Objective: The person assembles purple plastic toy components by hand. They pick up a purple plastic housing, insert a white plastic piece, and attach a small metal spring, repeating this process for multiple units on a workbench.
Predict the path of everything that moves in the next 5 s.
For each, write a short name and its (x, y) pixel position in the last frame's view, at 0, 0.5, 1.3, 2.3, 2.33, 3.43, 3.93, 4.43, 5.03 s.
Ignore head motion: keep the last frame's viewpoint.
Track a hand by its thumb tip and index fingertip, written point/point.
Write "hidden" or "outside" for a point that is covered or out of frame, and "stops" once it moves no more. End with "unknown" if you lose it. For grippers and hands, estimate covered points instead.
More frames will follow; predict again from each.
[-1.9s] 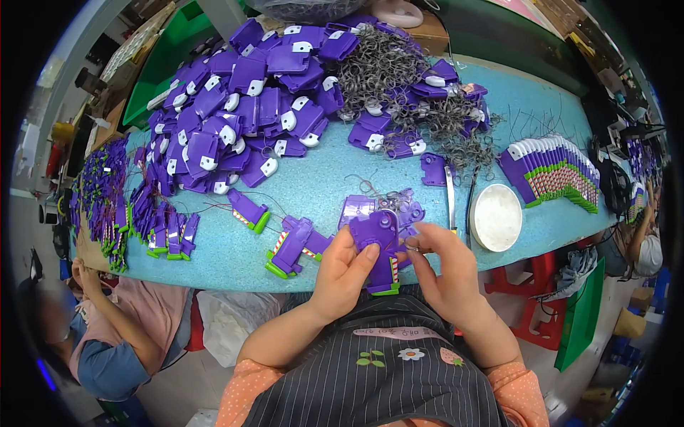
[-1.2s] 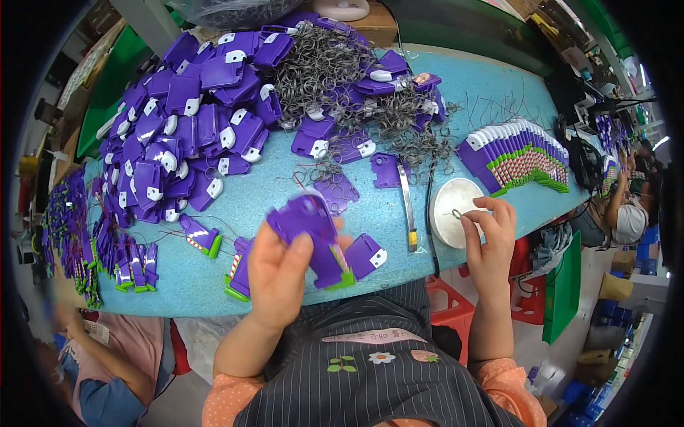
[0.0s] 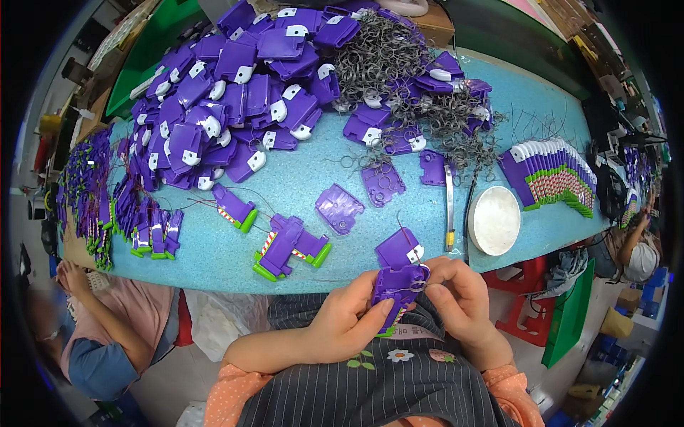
purple housing base plate: (400, 284) (395, 317) (359, 289) (371, 300) (371, 299) (365, 282) (374, 288) (514, 169) hidden
purple wing with green tip: (391, 314) (383, 349) (365, 325) (376, 340) (376, 339) (388, 300) (395, 304) (523, 192) (522, 195)
small metal torsion spring: (418, 284) (413, 313) (368, 278) hidden hidden hidden hidden hidden hidden
purple cover with white corner: (399, 249) (399, 249) (376, 347) (382, 299) (383, 298) (370, 279) (380, 285) (517, 165) (511, 168)
left hand: (386, 304)/(401, 280) (384, 334)/(403, 307) (360, 317)/(362, 278) (381, 318)/(383, 295) (382, 317)/(383, 295) (366, 283)/(368, 267) (386, 299)/(383, 281) (202, 147)/(185, 116) (387, 293)/(378, 244)
right hand: (426, 290)/(431, 284) (433, 296)/(424, 284) (396, 353)/(398, 333) (392, 301)/(396, 269) (395, 298)/(401, 264) (392, 316)/(396, 304) (394, 307)/(394, 296) (524, 177)/(535, 169) (387, 336)/(372, 265)

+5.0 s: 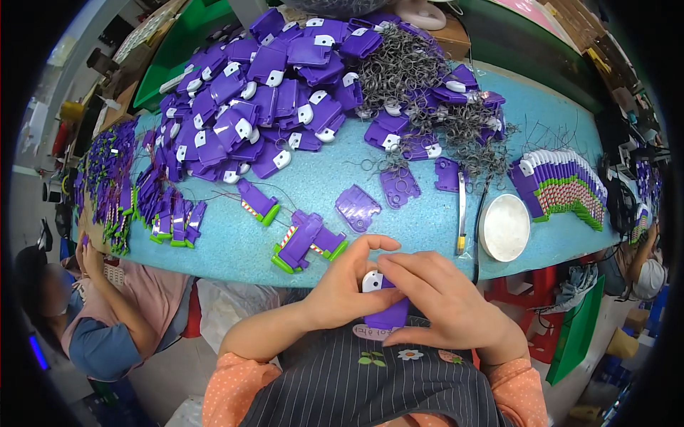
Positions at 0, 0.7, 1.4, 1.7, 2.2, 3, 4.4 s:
purple housing base plate: (385, 310) (387, 276) (245, 240) (272, 247) (339, 228) (351, 268) (363, 280)
purple cover with white corner: (384, 300) (392, 274) (416, 241) stops
purple wing with green tip: (296, 242) (296, 242) (292, 250) (325, 243) (373, 248) (350, 304) (350, 296)
purple wing with green tip: (328, 242) (328, 242) (328, 242) (344, 222) (335, 221) stops
purple wing with green tip: (286, 260) (286, 260) (307, 260) (316, 259) (321, 253) (329, 244) (329, 244)
left hand: (400, 290)/(395, 243) (379, 302)/(386, 262) (239, 245)/(253, 235) (271, 250)/(278, 240) (332, 244)/(349, 226) (354, 277)/(364, 264) (364, 294)/(358, 271)
right hand: (397, 332)/(388, 260) (393, 298)/(403, 239) (307, 283)/(303, 233) (336, 272)/(326, 254) (388, 262)/(382, 244) (384, 257)/(380, 239) (379, 287)/(373, 264)

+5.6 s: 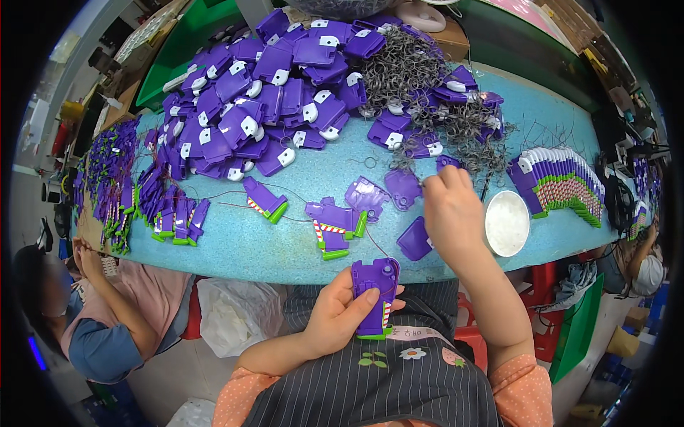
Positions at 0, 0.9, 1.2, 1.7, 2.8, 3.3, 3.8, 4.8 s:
purple housing base plate: (375, 276) (412, 277) (411, 280) (423, 319) (374, 288) (385, 300) (384, 302) (383, 293)
purple cover with white corner: (417, 239) (417, 239) (417, 239) (417, 239) (392, 342) (403, 299) (396, 301) (391, 288)
purple wing with green tip: (374, 316) (408, 313) (406, 314) (405, 340) (377, 324) (385, 338) (388, 338) (396, 307)
small metal torsion spring: hidden (464, 267) (431, 278) (436, 314) (386, 278) hidden hidden hidden
left hand: (375, 293)/(384, 269) (407, 298)/(418, 269) (405, 300)/(418, 272) (409, 334)/(424, 316) (376, 313)/(378, 278) (389, 328)/(398, 290) (397, 321)/(403, 293) (380, 295)/(387, 275)
right hand: (433, 194)/(434, 193) (474, 269)/(474, 267) (442, 281)/(441, 278) (442, 307)/(446, 300) (409, 348)/(414, 332) (410, 302)/(404, 277) (405, 300)/(397, 274) (401, 303)/(413, 283)

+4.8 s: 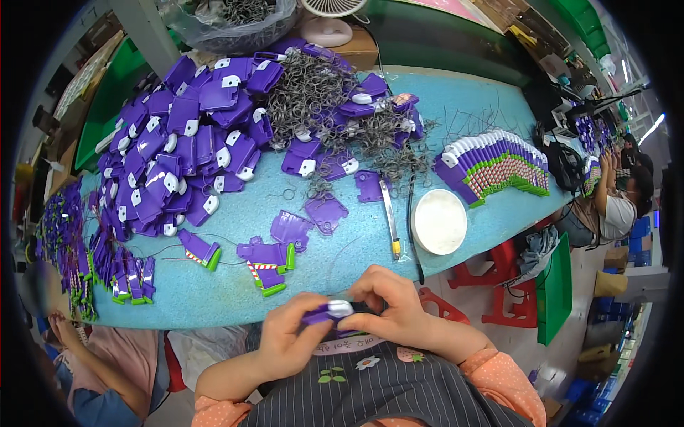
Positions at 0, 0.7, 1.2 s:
purple housing base plate: (324, 318) (302, 297) (306, 304)
purple cover with white corner: (329, 313) (303, 293) (307, 301)
purple wing with green tip: (340, 329) (328, 310) (336, 318)
left hand: (322, 321)/(325, 300) (303, 299)/(304, 284) (315, 310)/(314, 296)
right hand: (343, 325)/(352, 302) (339, 323)/(339, 317) (344, 330)/(343, 326)

